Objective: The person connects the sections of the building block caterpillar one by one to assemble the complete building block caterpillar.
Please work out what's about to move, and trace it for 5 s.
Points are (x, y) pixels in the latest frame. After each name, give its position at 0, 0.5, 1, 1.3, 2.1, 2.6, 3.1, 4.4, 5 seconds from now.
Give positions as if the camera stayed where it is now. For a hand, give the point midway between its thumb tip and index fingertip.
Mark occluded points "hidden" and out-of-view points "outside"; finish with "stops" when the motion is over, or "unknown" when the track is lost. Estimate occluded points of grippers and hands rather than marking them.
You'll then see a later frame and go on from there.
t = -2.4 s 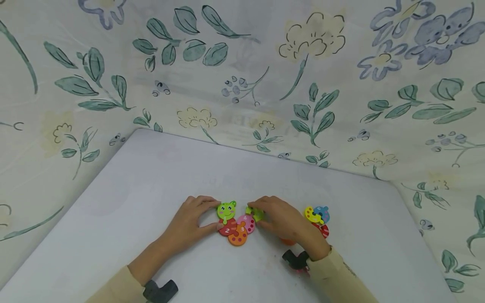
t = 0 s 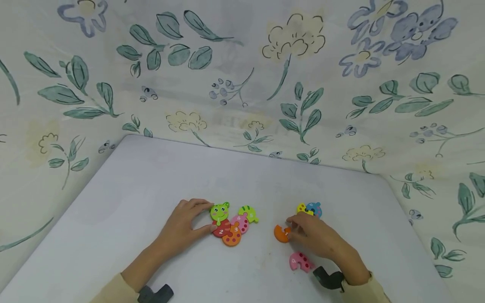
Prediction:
pink dotted segment: (300, 262) (300, 262) (300, 262) (299, 260) (298, 242) (295, 246) (293, 243) (294, 249) (294, 249)
right hand: (282, 231) (278, 239) (283, 240) (293, 258) (291, 245) (288, 243) (283, 247) (301, 237) (311, 213)

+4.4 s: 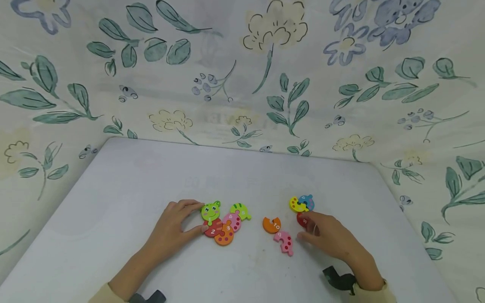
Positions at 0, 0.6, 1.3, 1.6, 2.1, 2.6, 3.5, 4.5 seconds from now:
blue segment: (306, 202) (307, 203) (314, 205) (317, 207) (307, 202) (277, 205) (254, 215) (251, 219)
right hand: (294, 231) (303, 206) (307, 208) (309, 209) (298, 206) (269, 208) (244, 218) (246, 223)

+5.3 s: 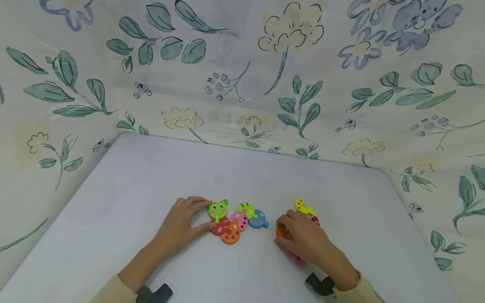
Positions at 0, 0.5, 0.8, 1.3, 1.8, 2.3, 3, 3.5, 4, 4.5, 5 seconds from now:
yellow dotted segment: (303, 207) (303, 207) (303, 207) (298, 207) (290, 219) (297, 218) (292, 219) (278, 218) (271, 223) (269, 223) (272, 219)
orange tail piece numbered 10: (282, 231) (287, 239) stops
right hand: (271, 235) (276, 239) (290, 217) (289, 209) (278, 222) (294, 223) (285, 221) (270, 221) (262, 225) (262, 227) (264, 222)

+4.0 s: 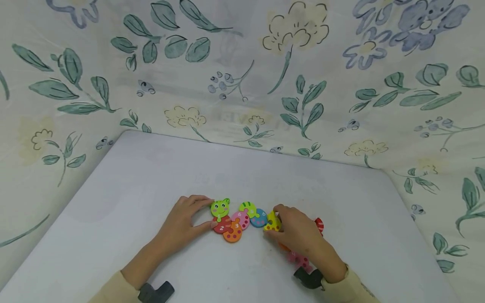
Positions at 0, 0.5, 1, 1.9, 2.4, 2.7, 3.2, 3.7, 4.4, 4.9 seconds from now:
caterpillar front section with green head: (229, 221) (229, 221) (233, 217) (245, 206) stops
green striped segment: (248, 208) (248, 208) (251, 203) (263, 196) stops
blue segment: (259, 218) (259, 218) (262, 213) (273, 206) stops
yellow dotted segment: (273, 222) (271, 222) (274, 219) (283, 213) stops
right hand: (264, 225) (264, 226) (266, 222) (277, 213) (284, 216) (293, 219) (309, 225) (308, 225) (304, 222) (302, 223)

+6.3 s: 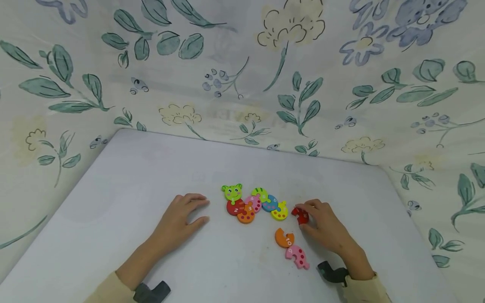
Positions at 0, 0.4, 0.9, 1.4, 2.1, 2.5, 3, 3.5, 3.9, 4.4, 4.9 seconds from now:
red striped segment: (301, 215) (299, 213) (291, 206) (286, 202) (287, 202) (286, 204) (288, 209) stops
right hand: (293, 217) (292, 214) (285, 208) (280, 205) (280, 205) (280, 208) (282, 212) (287, 224) (280, 240) (287, 254) (290, 261)

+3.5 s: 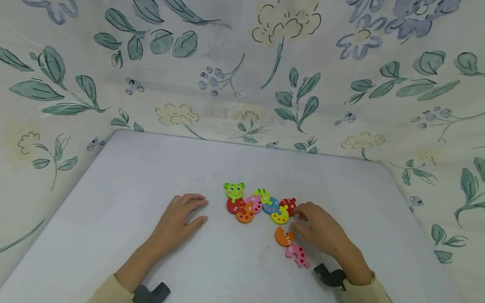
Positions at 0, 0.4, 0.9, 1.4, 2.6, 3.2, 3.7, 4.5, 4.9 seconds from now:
pink dotted segment: (299, 254) (299, 254) (296, 252) (297, 255) (300, 200) stops
right hand: (287, 222) (281, 239) (287, 253) (291, 260) (292, 201) stops

